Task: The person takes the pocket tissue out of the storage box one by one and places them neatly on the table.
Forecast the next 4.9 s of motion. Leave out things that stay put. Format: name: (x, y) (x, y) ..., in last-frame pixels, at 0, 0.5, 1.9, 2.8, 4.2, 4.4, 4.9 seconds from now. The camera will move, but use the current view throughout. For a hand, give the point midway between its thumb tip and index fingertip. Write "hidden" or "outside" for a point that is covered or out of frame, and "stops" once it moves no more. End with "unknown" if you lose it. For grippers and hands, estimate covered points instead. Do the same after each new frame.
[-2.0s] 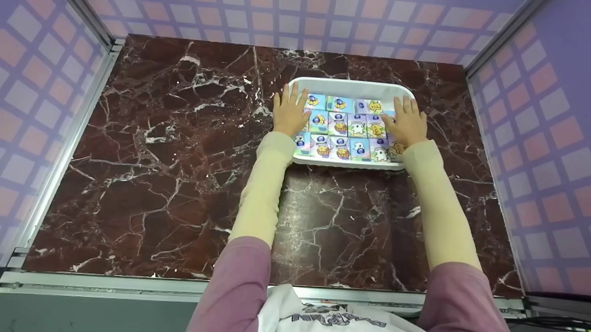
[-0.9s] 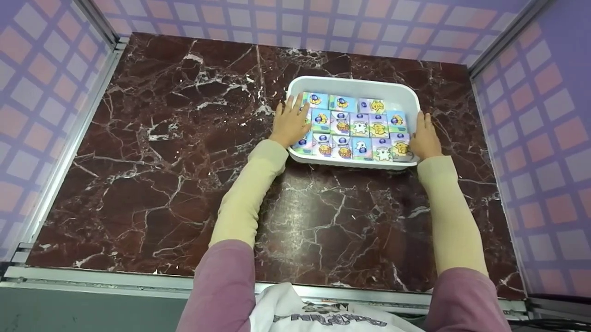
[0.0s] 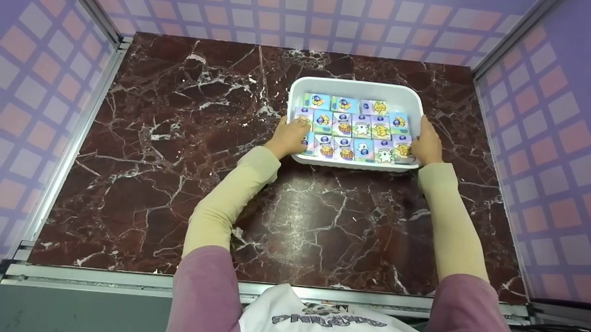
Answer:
blue tissue pack with white cartoon: (306, 145) (306, 145) (307, 144) (307, 134) (243, 126) (236, 127) (223, 128)
left hand: (305, 133) (300, 146) (300, 140) (305, 136) (242, 122) (234, 121) (224, 123)

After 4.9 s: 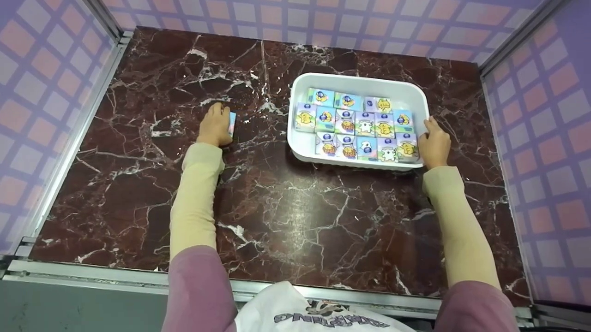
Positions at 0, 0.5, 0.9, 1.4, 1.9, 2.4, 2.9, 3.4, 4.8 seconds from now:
white plastic storage box: (359, 121) (359, 121) (359, 121) (359, 121) (359, 121) (360, 121) (360, 120) (363, 124) (373, 130)
left hand: (225, 120) (223, 118) (226, 117) (262, 106) (300, 115) (304, 120) (304, 120) (309, 124) (334, 151)
right hand: (422, 122) (422, 122) (422, 122) (422, 122) (423, 122) (422, 123) (422, 122) (426, 126) (437, 131)

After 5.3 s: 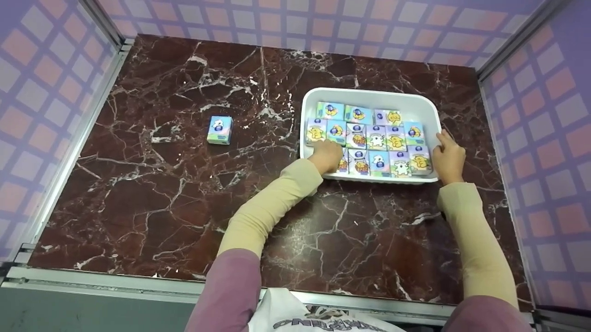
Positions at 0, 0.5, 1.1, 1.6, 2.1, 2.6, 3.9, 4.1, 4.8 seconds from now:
purple tissue pack with orange cartoon: (338, 160) (339, 159) (324, 140) (294, 123) (266, 125) (254, 133) (243, 130) stops
left hand: (329, 158) (325, 160) (316, 137) (293, 121) (260, 122) (250, 127) (242, 127) (241, 125) (277, 115)

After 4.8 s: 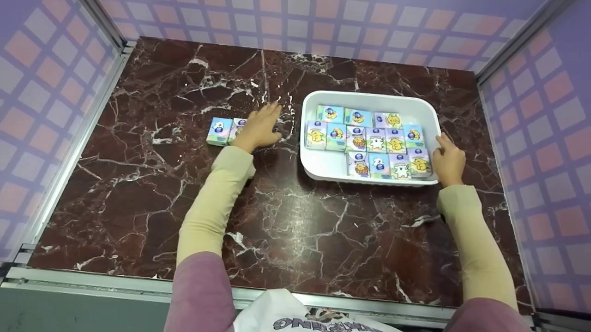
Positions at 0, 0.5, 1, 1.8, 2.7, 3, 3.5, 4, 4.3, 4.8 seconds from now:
purple tissue pack with yellow cartoon: (316, 135) (316, 135) (316, 135) (317, 136) (319, 135) (321, 132) (307, 125) (282, 126) (269, 133) (262, 135)
left hand: (277, 117) (307, 120) (313, 128) (313, 129) (315, 130) (315, 125) (302, 120) (276, 121) (263, 125) (256, 129)

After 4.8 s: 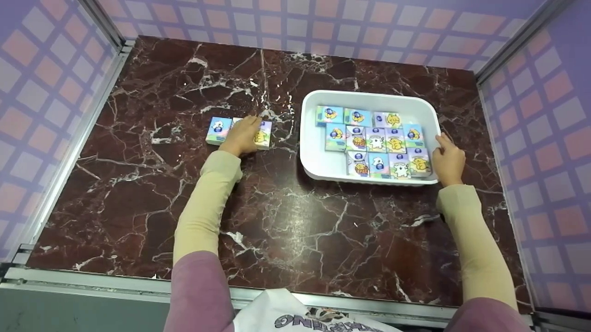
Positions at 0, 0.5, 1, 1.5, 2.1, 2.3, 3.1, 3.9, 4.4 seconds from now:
left hand: (255, 128) (254, 128) (240, 120) (274, 117) (314, 123) (321, 123) (326, 136) stops

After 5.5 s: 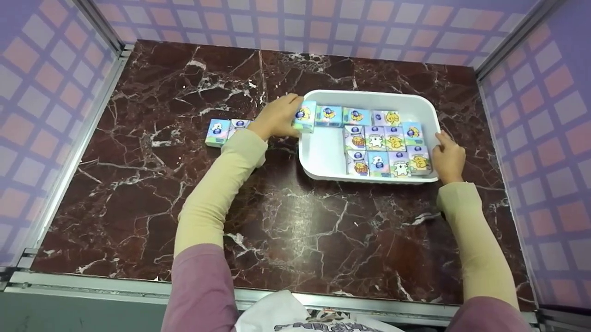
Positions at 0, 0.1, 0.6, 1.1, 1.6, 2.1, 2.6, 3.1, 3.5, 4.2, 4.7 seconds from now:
blue tissue pack with yellow cartoon: (304, 115) (302, 114) (280, 114) (282, 129) (281, 136) stops
left hand: (298, 113) (297, 113) (276, 112) (277, 125) (276, 133) (274, 131) (273, 132) (286, 127) (306, 133) (342, 155) (353, 158)

